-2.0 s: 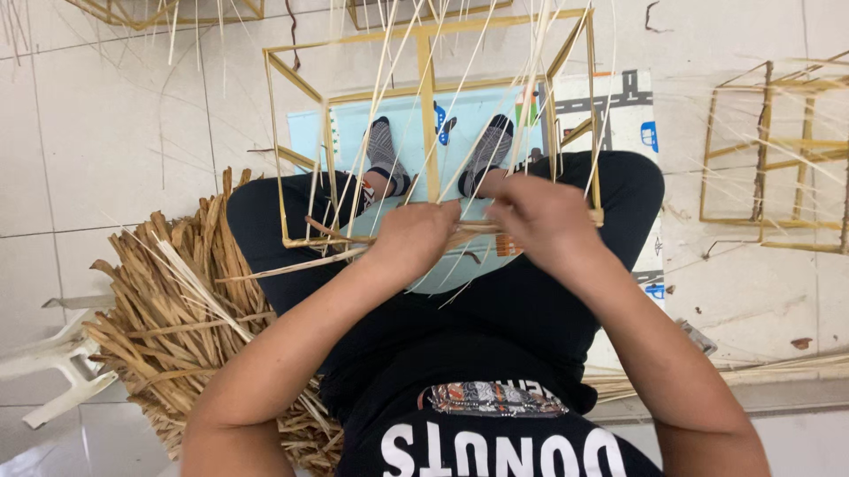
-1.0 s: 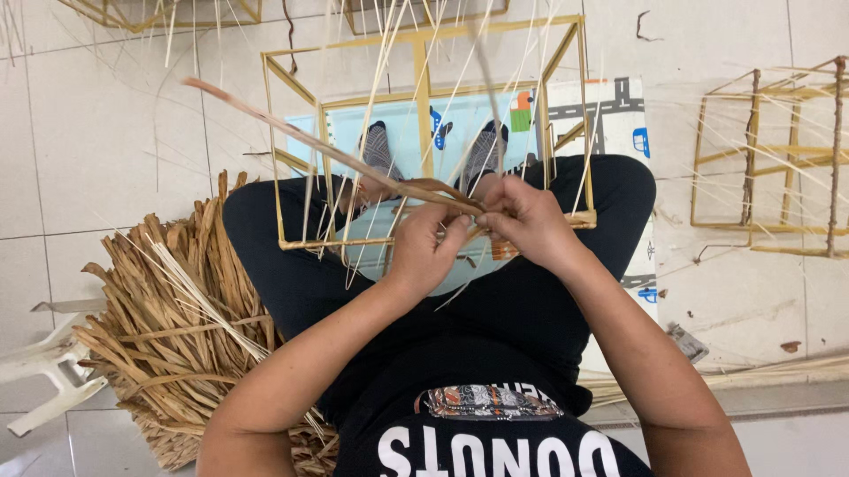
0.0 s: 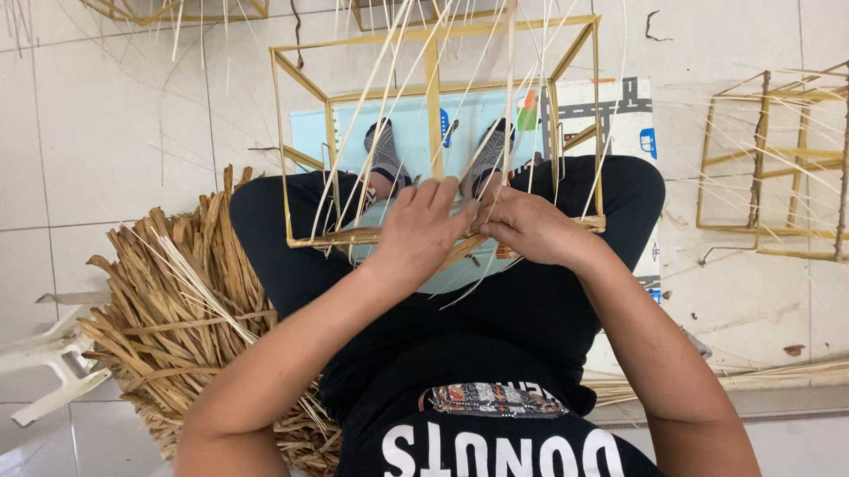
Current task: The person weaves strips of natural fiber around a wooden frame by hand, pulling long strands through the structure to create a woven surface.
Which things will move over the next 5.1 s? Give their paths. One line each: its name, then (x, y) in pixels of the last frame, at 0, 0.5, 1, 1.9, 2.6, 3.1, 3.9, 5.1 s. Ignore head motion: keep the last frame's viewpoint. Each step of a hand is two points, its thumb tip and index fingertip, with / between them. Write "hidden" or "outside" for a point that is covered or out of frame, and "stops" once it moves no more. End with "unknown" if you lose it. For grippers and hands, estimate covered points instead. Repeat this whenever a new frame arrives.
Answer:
narrow brown fiber strip: (365, 235) (390, 220) (442, 233) (460, 266) (393, 315) (415, 285) (318, 283) (432, 243)
short tan fiber strip: (458, 252) (424, 269) (448, 227) (429, 192) (447, 213) (444, 241) (429, 231) (420, 249)
left hand: (450, 223)/(473, 194) (374, 266)/(389, 247) (429, 232)/(417, 223) (440, 298)/(441, 287) (455, 224)/(456, 216) (422, 242)/(424, 239) (421, 234)/(417, 232) (446, 193)/(452, 189)
right hand: (484, 233)/(479, 229) (480, 216)/(474, 210) (484, 224)/(482, 214) (463, 230)/(473, 226) (458, 225)/(459, 213) (463, 220)/(457, 211) (444, 232)/(447, 217) (453, 214)/(455, 211)

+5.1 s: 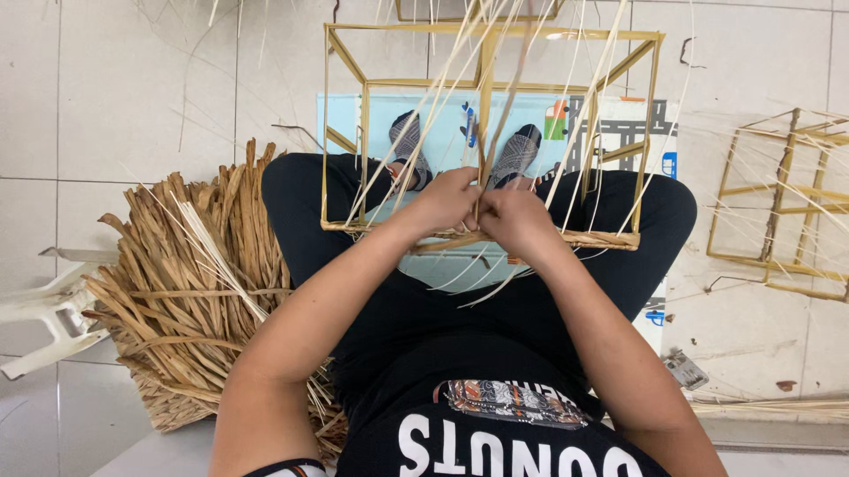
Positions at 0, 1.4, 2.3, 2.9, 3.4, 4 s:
yellow box frame with white spokes: (487, 135) (506, 131) (506, 135) (507, 131) (493, 117) (480, 120)
bundle of thin white reeds: (222, 262) (222, 262) (222, 262) (222, 262) (222, 262) (174, 324)
narrow brown fiber strip: (458, 240) (497, 325) (501, 327) (503, 323) (502, 306) (519, 295)
short tan fiber strip: (444, 244) (466, 209) (447, 275) (443, 268) (444, 259) (462, 252)
left hand: (479, 192)/(484, 188) (450, 296)/(462, 287) (458, 226)/(461, 209) (431, 243)/(430, 241) (185, 259)/(189, 262) (221, 311)/(213, 311)
right hand: (483, 213)/(486, 211) (485, 223)/(485, 217) (479, 231)/(478, 224) (477, 208)/(471, 208) (484, 206)/(482, 194) (505, 194)/(506, 194)

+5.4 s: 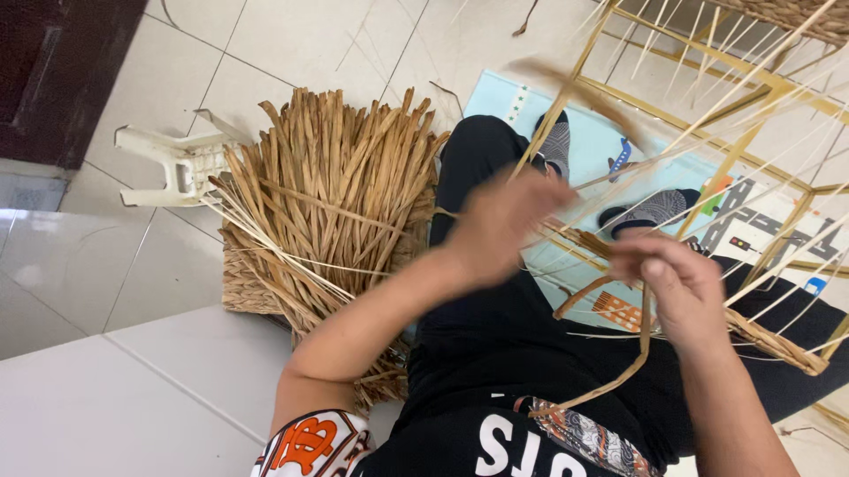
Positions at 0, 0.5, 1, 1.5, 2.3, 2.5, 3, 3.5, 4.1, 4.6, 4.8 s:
yellow box frame with white spokes: (723, 179) (741, 183) (752, 189) (728, 195) (725, 198) (725, 197) (721, 194) (741, 197) (727, 195) stops
narrow brown fiber strip: (642, 358) (646, 354) (652, 369) (631, 378) (630, 379) (560, 364) (507, 272) (549, 172) (617, 241) (608, 206) (588, 244)
long wide tan fiber strip: (570, 93) (545, 228) (533, 232) (520, 214) (510, 235) (512, 234) (480, 211) (485, 217) (600, 274) (465, 254) (549, 272)
left hand: (543, 214)/(553, 204) (447, 220)/(455, 217) (670, 269)/(687, 246) (621, 261)/(619, 256) (659, 317)/(630, 270) (625, 304)/(635, 277) (602, 243)/(600, 243) (619, 250)/(617, 235) (599, 260)/(589, 259) (610, 254)/(608, 251) (615, 217)/(626, 208)
right hand: (641, 254)/(633, 240) (735, 244)/(736, 237) (684, 266)/(680, 256) (648, 287)/(650, 280) (652, 263)/(650, 260) (650, 261)/(650, 261) (658, 253)/(663, 251) (622, 258)/(630, 254) (624, 260)/(637, 263) (617, 252)/(622, 247) (610, 254)/(614, 248)

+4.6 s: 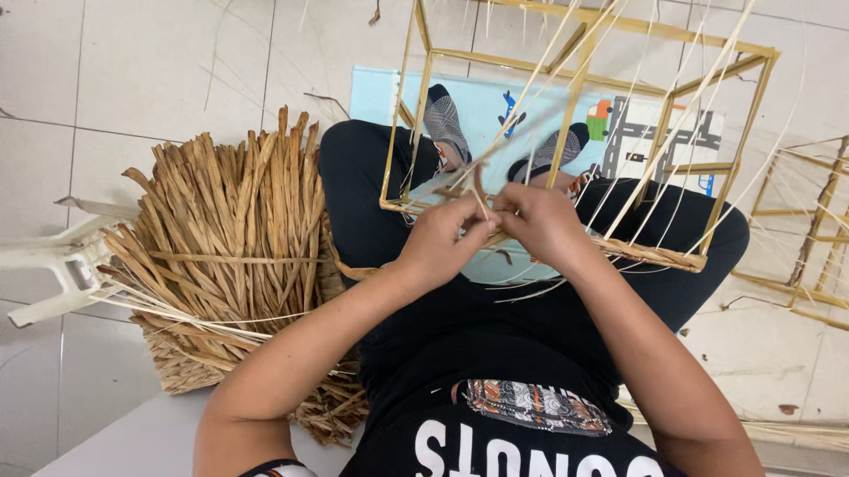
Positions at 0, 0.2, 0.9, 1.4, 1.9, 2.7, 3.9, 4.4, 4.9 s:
narrow brown fiber strip: (474, 179) (466, 223) (457, 231) (409, 223) (406, 215) (409, 213) (381, 208) stops
long wide tan fiber strip: (361, 272) (447, 259) (463, 255) (399, 271) (400, 269) (399, 265) (475, 249) (364, 278) (360, 226)
long slender tan fiber strip: hidden hidden hidden hidden hidden (279, 142) (354, 213) (349, 214) (344, 212)
left hand: (488, 225)/(488, 221) (475, 191)/(483, 178) (438, 237)/(435, 235) (331, 222)/(330, 225) (308, 224)/(297, 227) (285, 171)/(292, 163) (483, 220)/(483, 215) (484, 233)/(488, 228) (476, 219)/(478, 212)
right hand: (500, 217)/(503, 211) (494, 222)/(497, 215) (493, 216)/(493, 209) (495, 212)/(498, 203) (513, 199)/(522, 189) (498, 207)/(495, 198) (510, 241)/(510, 233) (511, 209)/(512, 212) (510, 202)/(512, 209)

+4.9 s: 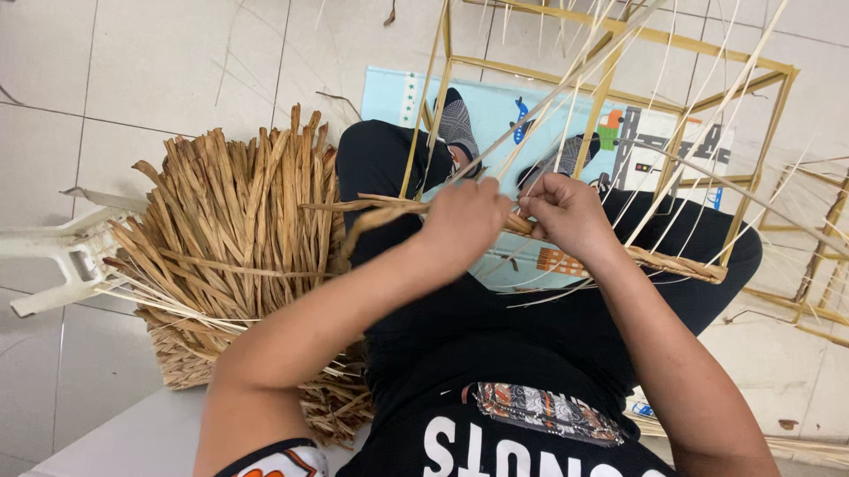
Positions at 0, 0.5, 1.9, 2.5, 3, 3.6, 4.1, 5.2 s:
long wide tan fiber strip: (371, 220) (380, 207) (435, 120) (399, 132) (372, 187) (381, 198) (365, 187) (411, 155)
long slender tan fiber strip: (356, 205) (346, 208) (428, 265) (346, 227) (357, 231) (369, 236) (356, 208) (467, 235)
left hand: (487, 216)/(489, 209) (481, 215)/(485, 209) (513, 204)/(505, 201) (512, 212)/(539, 196) (520, 204)/(527, 187) (466, 251)/(470, 224) (461, 209)/(455, 207) (475, 224)/(473, 209)
right hand: (522, 200)/(524, 207) (498, 220)/(503, 203) (507, 227)/(514, 221) (480, 209)/(481, 198) (497, 218)/(493, 207) (498, 206)/(496, 207) (509, 207)/(516, 207) (486, 223)/(501, 222)

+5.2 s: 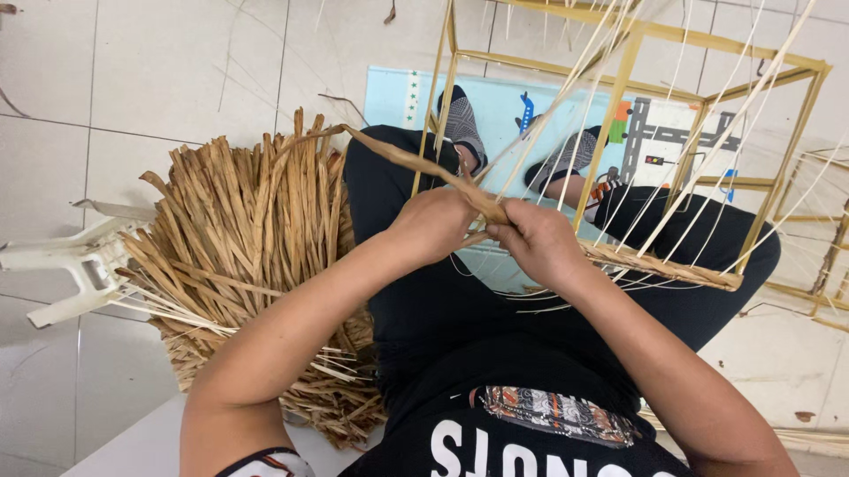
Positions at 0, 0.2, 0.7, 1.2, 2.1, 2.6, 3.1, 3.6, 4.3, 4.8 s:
yellow box frame with white spokes: (604, 135) (605, 137) (607, 138) (608, 136) (615, 144) (621, 143) (613, 140) (611, 137) (606, 136) (607, 131)
long wide tan fiber strip: (411, 162) (416, 186) (367, 242) (328, 200) (464, 221) (409, 225) (455, 224) (428, 228) (430, 237) (408, 234)
long slender tan fiber strip: (471, 240) (429, 262) (451, 244) (443, 245) (457, 226) (424, 207) (399, 151) (383, 165) (438, 30) (387, 212)
left hand: (478, 228)/(476, 213) (503, 224)/(506, 193) (428, 248)/(444, 255) (444, 206)/(443, 201) (449, 208)/(441, 210) (399, 202)/(389, 198) (457, 201)/(458, 202) (424, 182)/(427, 184) (420, 205)/(412, 164) (353, 206)/(347, 201)
right hand: (490, 228)/(504, 226) (492, 237)/(502, 228) (473, 219)/(483, 203) (477, 231)/(474, 218) (495, 185)/(494, 192) (459, 228)/(468, 219) (469, 226)/(476, 219) (472, 218)/(471, 211) (457, 224)/(452, 217) (457, 203)/(451, 205)

